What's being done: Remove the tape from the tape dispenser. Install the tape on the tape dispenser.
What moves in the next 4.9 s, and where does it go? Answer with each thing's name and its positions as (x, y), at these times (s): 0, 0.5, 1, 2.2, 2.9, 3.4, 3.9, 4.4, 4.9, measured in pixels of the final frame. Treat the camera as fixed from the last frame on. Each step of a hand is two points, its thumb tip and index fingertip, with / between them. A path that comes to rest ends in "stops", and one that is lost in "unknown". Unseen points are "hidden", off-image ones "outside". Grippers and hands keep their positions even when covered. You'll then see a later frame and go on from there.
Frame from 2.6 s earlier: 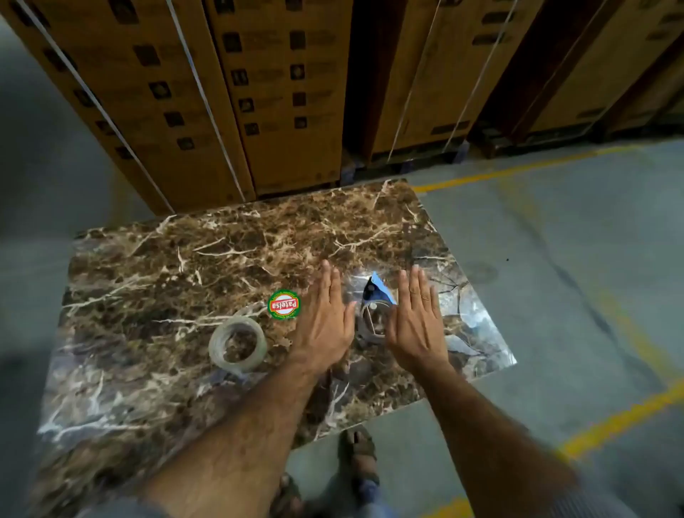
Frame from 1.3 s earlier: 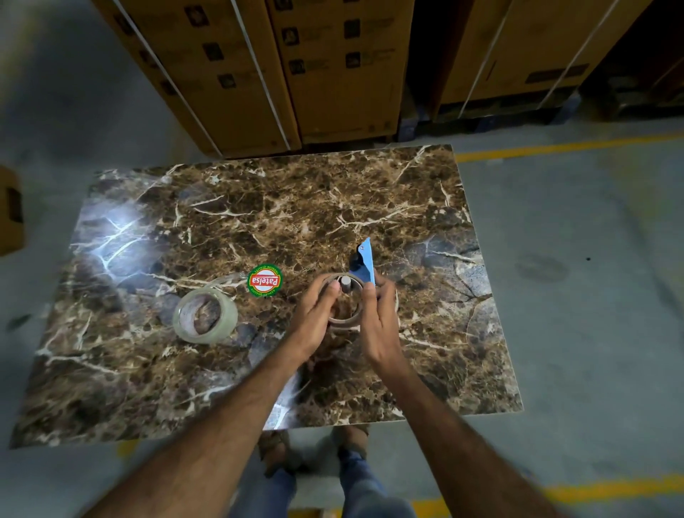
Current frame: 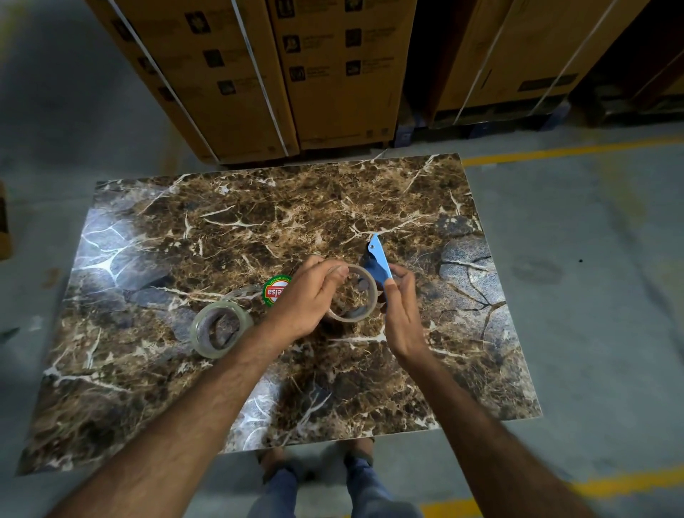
blue tape dispenser: (376, 271) (415, 299) (420, 310) (300, 304) (260, 319) (256, 326) (257, 331) (244, 344) (234, 353)
nearly empty tape roll: (349, 293) (333, 280) (337, 293) (328, 299) stops
full clear tape roll: (221, 329) (221, 329) (221, 329) (209, 333) (197, 369) (197, 371) (198, 374) (188, 393) (195, 405)
left hand: (340, 267)/(347, 262) (313, 264)/(314, 260) (320, 280)/(306, 264) (189, 325)/(183, 321) (178, 357)/(192, 326) (176, 365)/(182, 334) (176, 361)/(178, 331) (189, 363)/(200, 339) (184, 379)/(190, 353)
right hand: (388, 278)/(380, 270) (430, 301)/(422, 293) (436, 310)/(425, 309) (305, 311)/(308, 307) (248, 333)/(269, 328) (243, 339)/(264, 333) (247, 349)/(265, 342) (239, 388)/(255, 362) (207, 406)/(249, 366)

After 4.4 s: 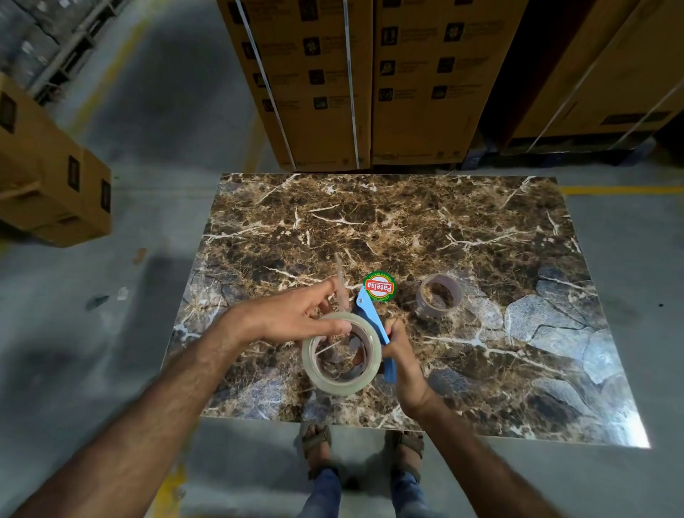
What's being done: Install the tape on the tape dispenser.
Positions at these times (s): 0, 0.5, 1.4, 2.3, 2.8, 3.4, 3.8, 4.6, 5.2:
blue tape dispenser: (373, 321) (367, 328) (364, 331) (365, 333) (362, 332) (358, 326) (358, 329) (356, 346) (357, 347)
full clear tape roll: (341, 352) (340, 366) (339, 369) (341, 374) (337, 375) (331, 372) (329, 376) (319, 383) (317, 380)
left hand: (349, 325)/(350, 309) (343, 339)/(343, 319) (335, 322)/(349, 314) (330, 319)/(342, 311) (333, 315)/(333, 305) (329, 319)/(332, 313) (328, 328)/(334, 319) (307, 394)/(333, 330) (296, 382)/(330, 331)
right hand: (373, 358)/(382, 340) (349, 368)/(379, 342) (355, 370)/(375, 343) (355, 375)/(377, 342) (351, 375)/(375, 343) (349, 370)/(374, 343) (347, 370)/(373, 345) (330, 393)/(364, 351) (326, 397)/(358, 350)

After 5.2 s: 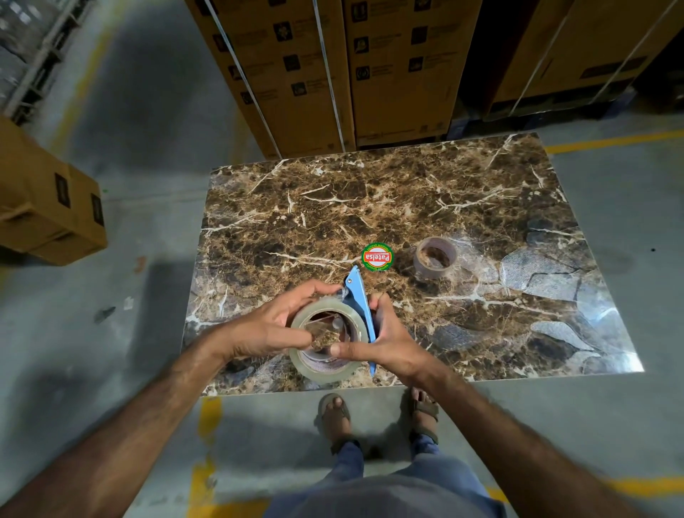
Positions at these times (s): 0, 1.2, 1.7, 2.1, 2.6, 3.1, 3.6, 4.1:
blue tape dispenser: (361, 307) (376, 297) (384, 302) (392, 301) (394, 304) (399, 278) (387, 277) (381, 286)
full clear tape roll: (328, 340) (344, 331) (345, 337) (352, 334) (354, 337) (360, 307) (343, 304) (339, 316)
left hand: (309, 343)/(334, 295) (325, 339)/(344, 285) (326, 343)/(350, 290) (337, 337)/(361, 288) (341, 342)/(363, 285) (344, 300)/(340, 295) (334, 303)/(322, 288) (331, 320)/(322, 304)
right hand: (338, 354)/(363, 311) (360, 345)/(379, 299) (362, 345)/(351, 319) (372, 339)/(353, 320) (364, 344)/(346, 313) (374, 314)/(361, 292) (356, 312)/(350, 290) (355, 324)/(346, 300)

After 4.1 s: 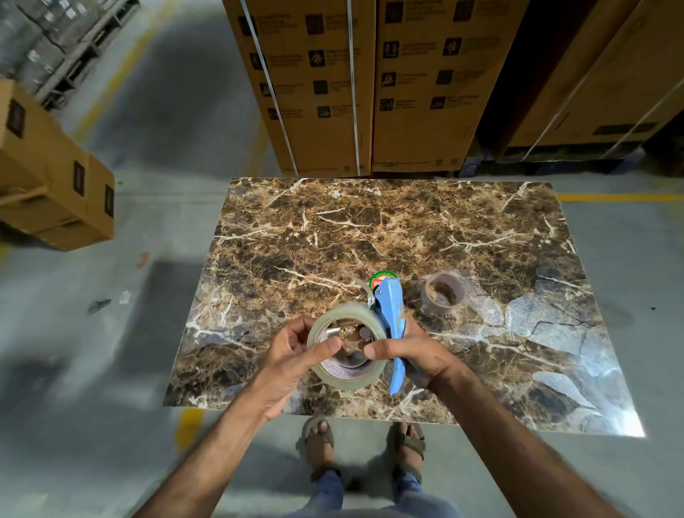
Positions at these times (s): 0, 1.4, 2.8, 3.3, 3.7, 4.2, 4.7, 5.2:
blue tape dispenser: (393, 320) (398, 329) (388, 342) (393, 349) (380, 351) (359, 347) (344, 353) (318, 345)
full clear tape roll: (347, 345) (354, 356) (349, 370) (347, 378) (339, 386) (322, 392) (300, 391) (278, 381)
left hand: (342, 350)/(330, 330) (364, 308)/(371, 307) (375, 327)/(377, 320) (374, 333)/(372, 326) (358, 335)/(360, 329) (341, 333)/(341, 324) (314, 334)/(319, 331) (290, 312)/(294, 317)
right hand: (364, 356)/(356, 329) (369, 356)/(359, 330) (361, 371)/(348, 343) (357, 361)/(352, 339) (356, 347)/(340, 355) (342, 350)/(335, 359) (326, 352)/(316, 351) (300, 343)/(292, 331)

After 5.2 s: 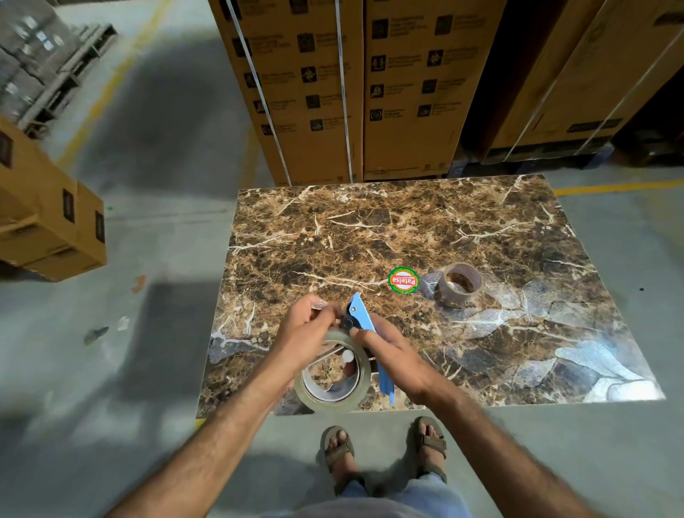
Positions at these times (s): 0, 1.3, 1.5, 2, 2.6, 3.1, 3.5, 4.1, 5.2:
blue tape dispenser: (367, 332) (415, 288) (420, 282) (420, 280) (425, 296) (424, 286) (430, 269) (428, 258) (417, 189)
full clear tape roll: (331, 371) (400, 328) (408, 322) (411, 315) (413, 329) (402, 327) (406, 312) (398, 301) (390, 233)
left hand: (334, 304)/(339, 308) (386, 226)/(386, 232) (387, 218)/(387, 224) (391, 203)/(388, 207) (439, 273)/(429, 265) (441, 263)/(418, 230) (420, 281)/(406, 262) (403, 265)/(395, 250) (388, 208)/(387, 196)
right hand: (351, 331)/(338, 322) (398, 306)/(401, 289) (404, 300)/(409, 285) (409, 303)/(416, 286) (405, 310)/(405, 274) (411, 293)/(414, 265) (420, 278)/(417, 255) (424, 270)/(413, 242) (422, 205)/(418, 189)

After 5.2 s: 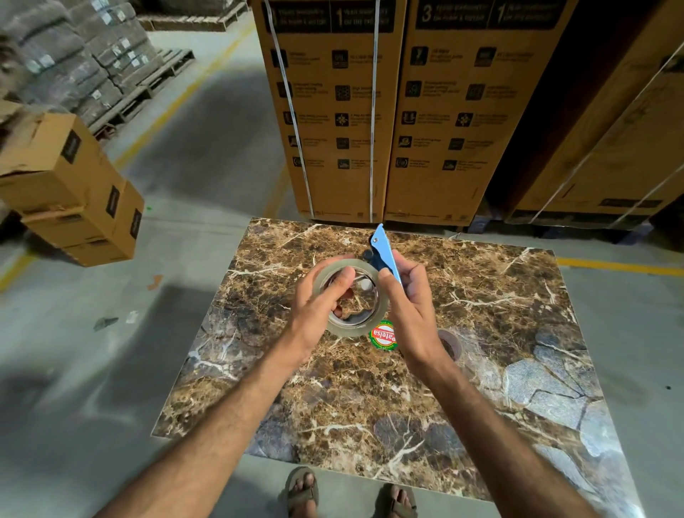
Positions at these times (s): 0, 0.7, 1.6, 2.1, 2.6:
blue tape dispenser: (384, 260) (394, 245) (363, 256) (355, 335) (353, 339)
full clear tape roll: (351, 297) (362, 284) (340, 287) (336, 358) (335, 362)
left hand: (351, 274)/(355, 261) (356, 260)/(355, 248) (321, 266)/(324, 272) (329, 340)/(329, 341) (326, 346)/(329, 341)
right hand: (385, 276)/(386, 259) (390, 254)/(393, 244) (350, 270)/(357, 257) (346, 351)/(350, 339) (344, 354)/(354, 343)

